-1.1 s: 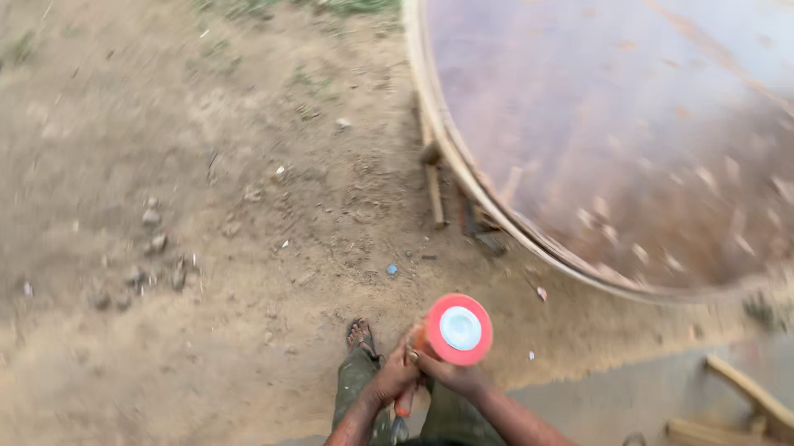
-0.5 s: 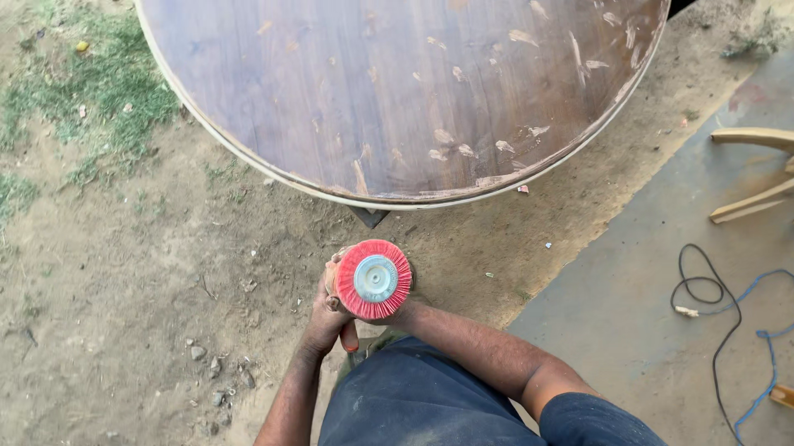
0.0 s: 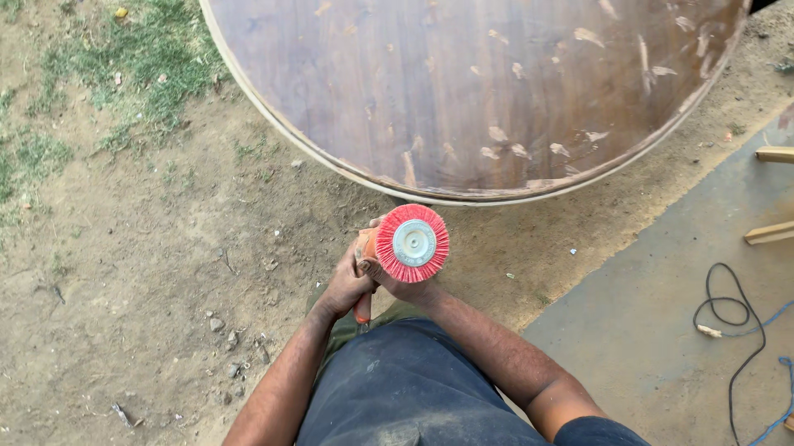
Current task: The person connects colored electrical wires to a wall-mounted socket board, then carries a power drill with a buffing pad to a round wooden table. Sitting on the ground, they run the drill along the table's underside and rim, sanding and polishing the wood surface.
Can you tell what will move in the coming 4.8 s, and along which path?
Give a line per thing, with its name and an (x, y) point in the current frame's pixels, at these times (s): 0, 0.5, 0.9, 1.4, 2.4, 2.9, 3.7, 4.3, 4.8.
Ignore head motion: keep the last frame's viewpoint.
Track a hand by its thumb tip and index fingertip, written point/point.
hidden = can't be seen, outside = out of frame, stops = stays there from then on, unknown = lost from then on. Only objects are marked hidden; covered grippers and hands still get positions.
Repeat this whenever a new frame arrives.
orange power drill with red brush wheel: (373, 254) (338, 265) (328, 281) (341, 309) (345, 235) (346, 178) (325, 160) (347, 182) (323, 156)
left hand: (379, 273)/(372, 233) (339, 292)/(353, 253) (326, 306)/(347, 269) (319, 331)/(346, 301) (332, 254)/(346, 246) (333, 198)/(349, 171) (319, 183)/(333, 156) (335, 202)/(351, 171) (316, 182)/(331, 152)
right hand: (362, 266)/(377, 224) (305, 278)/(336, 240) (277, 304)/(330, 258) (299, 316)/(341, 295) (323, 224)/(347, 219) (330, 175)/(351, 163) (300, 161)/(321, 145) (324, 180)/(346, 167) (298, 159)/(319, 142)

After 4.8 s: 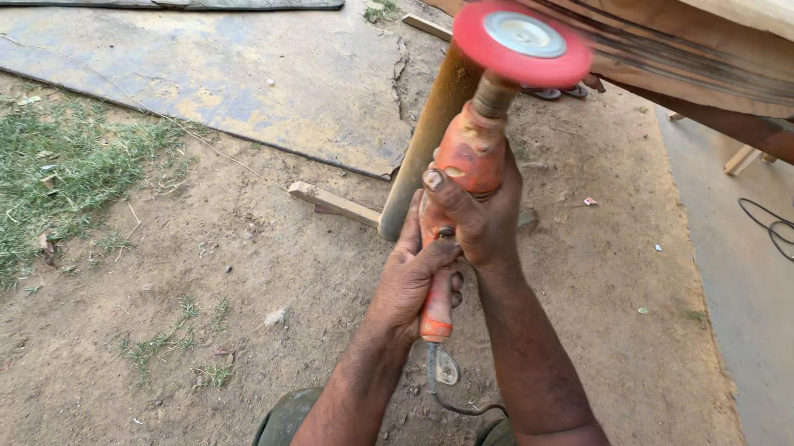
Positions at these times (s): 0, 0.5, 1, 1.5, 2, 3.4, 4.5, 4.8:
orange power drill with red brush wheel: (466, 167) (431, 156) (500, 174) (473, 170) (557, 183) (524, 179) (503, 169) (451, 153)
left hand: (454, 242)/(423, 191) (426, 234)/(403, 187) (470, 247)/(435, 196) (452, 242)/(424, 191) (524, 259)/(480, 204) (494, 255)/(449, 203) (478, 245)/(437, 193) (438, 230)/(403, 184)
right hand: (437, 178)/(463, 128) (395, 163)/(423, 119) (466, 179)/(497, 132) (442, 180)/(471, 128) (535, 190)/(561, 149) (496, 191)/(514, 145) (475, 179)/(491, 139) (422, 165)/(443, 120)

